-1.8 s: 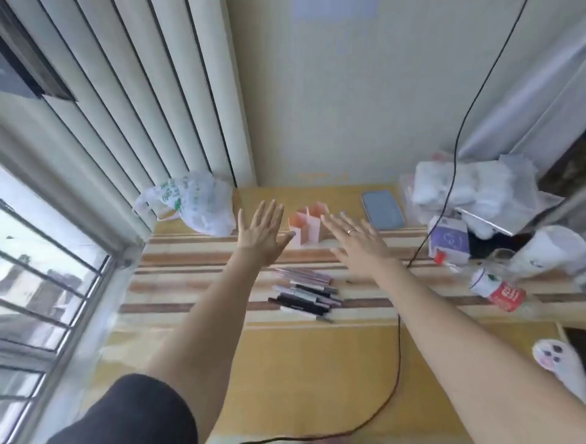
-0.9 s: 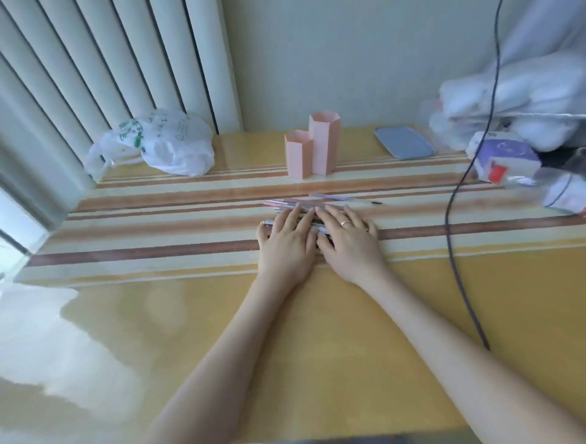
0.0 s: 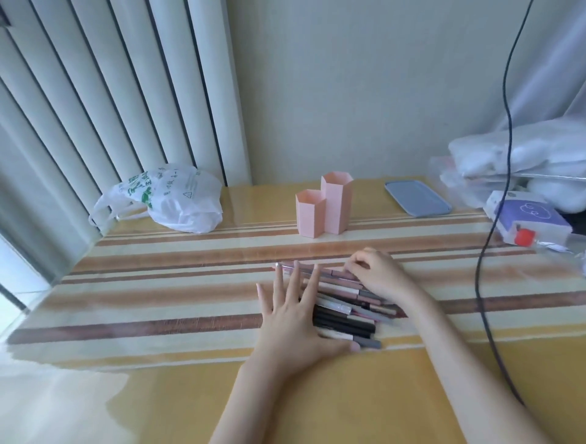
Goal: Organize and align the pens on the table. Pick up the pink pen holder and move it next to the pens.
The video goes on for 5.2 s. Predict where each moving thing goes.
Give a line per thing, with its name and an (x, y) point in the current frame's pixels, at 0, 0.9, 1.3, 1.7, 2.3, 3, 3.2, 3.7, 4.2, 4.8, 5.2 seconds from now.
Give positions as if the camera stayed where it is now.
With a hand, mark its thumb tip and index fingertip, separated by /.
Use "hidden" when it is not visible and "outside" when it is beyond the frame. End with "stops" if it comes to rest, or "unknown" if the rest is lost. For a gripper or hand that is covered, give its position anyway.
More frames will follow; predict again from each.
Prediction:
pink hexagonal pen holder: (324, 205) (324, 205) (324, 205) (324, 205) (274, 197) (238, 282) (238, 291) (215, 289) (217, 244) (217, 244) (216, 248)
white pen with gray cap: (348, 338) (342, 379) (340, 400) stops
black pen with white logo: (341, 328) (349, 379) (319, 394) stops
silver patterned pen: (333, 305) (345, 369) (312, 382) stops
white pen with dark gray cap: hidden hidden hidden (331, 349) (331, 349) (357, 299) (331, 291) stops
slim reddish brown pen: hidden hidden hidden hidden (307, 332) (307, 332) (307, 332) (285, 246) (311, 222) (306, 224) (292, 268)
left hand: (360, 349)/(317, 260) (376, 381)/(333, 304) (311, 296)/(312, 265) (327, 229)/(279, 197) (278, 210)/(254, 209) (244, 308)/(208, 302) (245, 320)/(205, 310) (226, 317)/(187, 316) (226, 268)/(191, 260) (227, 267)/(191, 261) (229, 273)/(190, 267)
right hand: (347, 262)/(344, 274) (344, 335)/(332, 329) (332, 328)/(323, 314) (330, 326)/(321, 307) (339, 323)/(318, 290) (291, 352)/(292, 305) (289, 350)/(291, 305) (312, 227)/(315, 210) (268, 215)/(269, 205) (271, 213)/(278, 216) (279, 245)/(287, 252)

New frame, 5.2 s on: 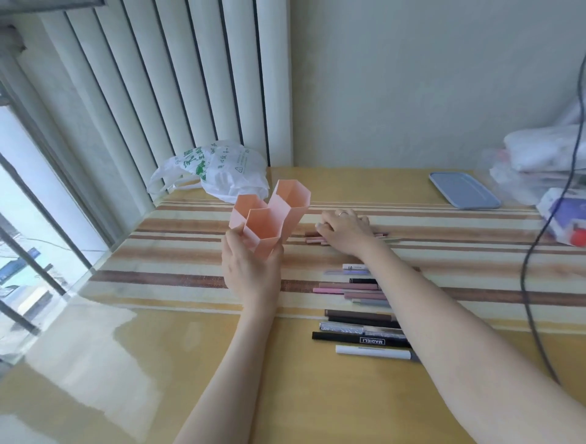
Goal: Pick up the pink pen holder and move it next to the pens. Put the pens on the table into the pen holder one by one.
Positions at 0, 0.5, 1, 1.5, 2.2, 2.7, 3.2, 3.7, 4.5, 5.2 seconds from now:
pink hexagonal pen holder: (269, 216) (273, 269) (270, 276) (271, 276) (279, 278) (272, 277) (274, 277) (282, 278) (275, 277) (274, 276)
white pen with gray cap: (378, 352) (378, 352) (378, 352) (378, 352) (351, 305) (304, 290) (306, 277) (290, 304) (290, 291) (289, 290)
black pen with white logo: (364, 340) (364, 340) (364, 340) (364, 340) (364, 340) (364, 340) (364, 340) (364, 340) (333, 356) (346, 270)
slim reddish brown pen: (346, 234) (381, 337) outside stops
left hand: (279, 239)/(246, 230) (287, 291)/(247, 285) (284, 294)/(246, 298) (284, 293)/(245, 300) (287, 303)/(247, 290) (286, 304)/(247, 288) (285, 305)/(245, 287) (291, 305)/(253, 286) (289, 302)/(247, 286) (288, 303)/(248, 288)
right hand: (321, 222)/(328, 230) (342, 263)/(345, 271) (350, 281)/(344, 256) (339, 377)/(336, 321) (359, 321)/(361, 323) (315, 312)/(314, 270) (346, 285)/(351, 265) (306, 303)/(317, 310) (323, 365)/(328, 357) (360, 314)/(337, 259)

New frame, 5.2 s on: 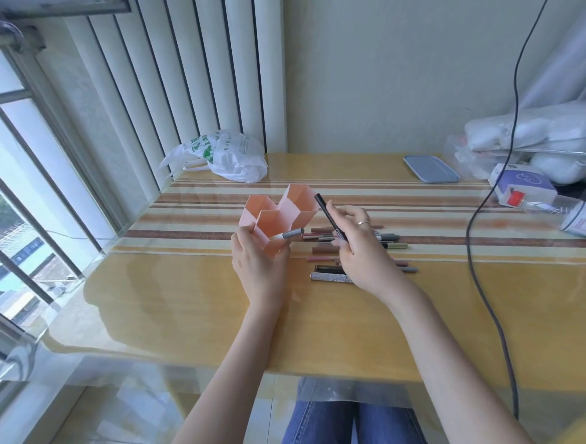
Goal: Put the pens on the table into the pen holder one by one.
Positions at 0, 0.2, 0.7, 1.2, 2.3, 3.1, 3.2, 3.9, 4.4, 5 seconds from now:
pink hexagonal pen holder: (277, 215) (278, 216) (285, 216) (284, 216) (283, 216) (286, 216) stops
black pen with white logo: (331, 217) (334, 217) (325, 218) (325, 218) (319, 218) hidden hidden (323, 217) (331, 240) (338, 232)
silver patterned pen: (332, 277) (332, 277) (332, 277) (332, 277) (330, 237) (298, 223) (291, 231) (291, 233) (299, 256) (304, 257)
plain black pen: (332, 271) (332, 271) (332, 271) (332, 271) (332, 271) (332, 271) (332, 271) (351, 271) (350, 279) (359, 257)
left hand: (287, 240)/(257, 229) (284, 243)/(258, 225) (285, 244)/(263, 222) (282, 245)/(262, 222) (281, 245)/(260, 223) (289, 245)/(266, 222) (289, 245)/(268, 222) (287, 241)/(262, 223) (291, 241)/(266, 224) (290, 245)/(264, 230)
right hand: (340, 241)/(323, 202) (341, 225)/(346, 192) (349, 217)/(338, 203) (335, 278)/(335, 271) (334, 228)/(329, 226) (308, 215)/(327, 209) (301, 226)/(313, 227) (370, 266)/(370, 264) (355, 265)/(354, 262) (365, 252)/(364, 239)

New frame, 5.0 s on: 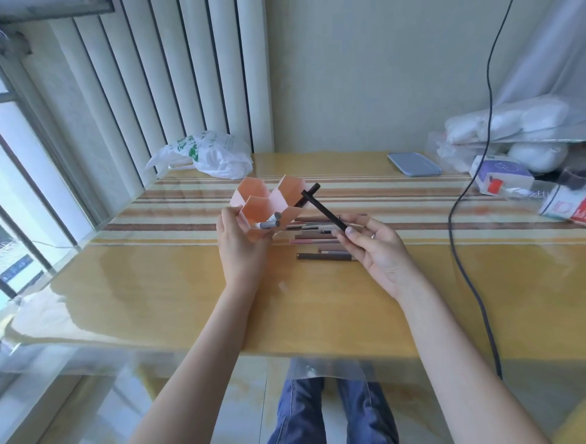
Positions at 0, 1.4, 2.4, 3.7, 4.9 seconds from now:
pink hexagonal pen holder: (267, 203) (287, 205) (273, 202) (288, 207) (285, 204)
white pen with gray cap: (266, 225) (300, 235) (272, 227) (295, 241) (292, 234)
black pen with white logo: (309, 194) (334, 221) (312, 203) (332, 231) (331, 221)
silver patterned pen: (273, 219) (307, 231) (277, 223) (300, 238) hidden
plain black pen: (326, 211) (317, 214) (281, 213) (300, 233) (291, 220)
dark brown pen with silver end: (327, 256) (327, 256) (320, 248) (342, 214) (307, 225)
left hand: (271, 229)/(244, 215) (288, 237)/(270, 209) (275, 230)/(248, 214) (282, 242)/(267, 213) (279, 240)/(263, 212)
right hand: (345, 233)/(344, 220) (343, 211)/(358, 212) (337, 243)/(333, 243) (367, 204)/(387, 195) (340, 263)/(341, 256)

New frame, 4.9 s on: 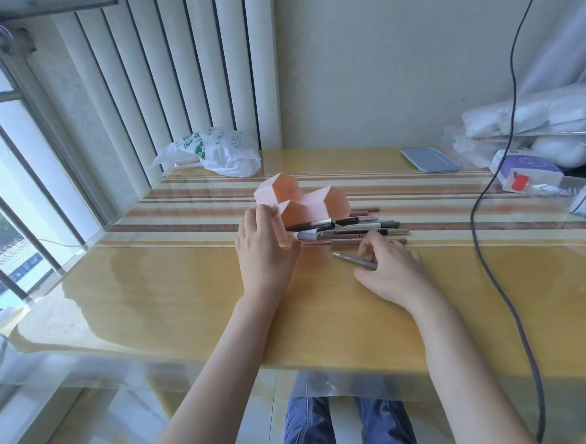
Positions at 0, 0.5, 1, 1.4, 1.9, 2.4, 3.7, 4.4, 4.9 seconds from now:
black pen with white logo: (347, 222) (338, 207) (346, 218) hidden hidden hidden (345, 222) (350, 227) (354, 231)
slim gray pen: (357, 261) (354, 231) (345, 205) (339, 210) (342, 228) (324, 236) (311, 227) (313, 228) (319, 235)
dusty pink pen: (348, 243) (348, 243) (348, 243) (348, 243) (348, 243) hidden (362, 253) (367, 218) (346, 220)
right hand: (356, 266)/(357, 259) (363, 238)/(352, 223) (365, 219)/(374, 222) (365, 222)/(362, 195) (372, 214)/(390, 214) (339, 237)/(331, 226) (406, 258)/(387, 241) (380, 211)/(397, 196) (364, 218)/(376, 221)

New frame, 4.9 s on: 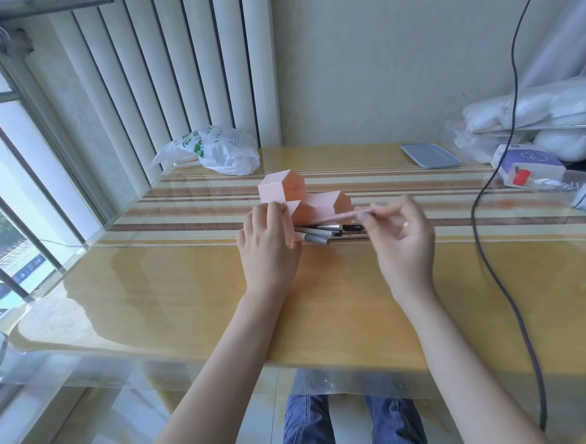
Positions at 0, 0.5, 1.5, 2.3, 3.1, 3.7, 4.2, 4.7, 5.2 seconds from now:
pink hexagonal pen holder: (299, 202) (288, 200) (286, 200) (292, 202) (288, 201) (288, 201) (293, 202) stops
white pen with gray cap: (314, 238) (300, 225) (293, 227) (301, 236) (294, 233) (294, 233) (302, 237) stops
black pen with white logo: (353, 228) (338, 206) (332, 205) (337, 219) (334, 215) (333, 214) (335, 218) (338, 221) (340, 225)
plain black pen: (316, 220) (318, 214) (310, 215) (313, 229) (310, 224) (310, 224) (316, 230) stops
slim gray pen: (318, 233) (300, 219) (295, 219) (299, 229) hidden hidden hidden hidden hidden
dusty pink pen: (343, 216) (298, 216) hidden hidden hidden hidden hidden hidden hidden
slim pen with bright pink end: (352, 237) (352, 237) (372, 211) (332, 227) hidden hidden hidden hidden hidden
long pale pink pen: (343, 234) (343, 234) (343, 234) hidden (338, 244) (374, 211) (333, 217) (317, 222) (299, 231)
left hand: (293, 241)/(282, 210) (290, 234)/(266, 209) (284, 234)/(261, 212) (281, 242)/(268, 213) (282, 239)/(264, 213) (282, 240)/(265, 212) (280, 243)/(270, 213) (282, 243)/(272, 213) (279, 243)/(269, 217)
right hand: (363, 215)/(375, 217) (393, 228)/(391, 197) (404, 205)/(406, 199) (358, 224)/(350, 216) (377, 244)/(376, 240) (424, 195)/(420, 188) (373, 204)/(387, 207) (351, 222)/(354, 229) (366, 224)/(352, 199)

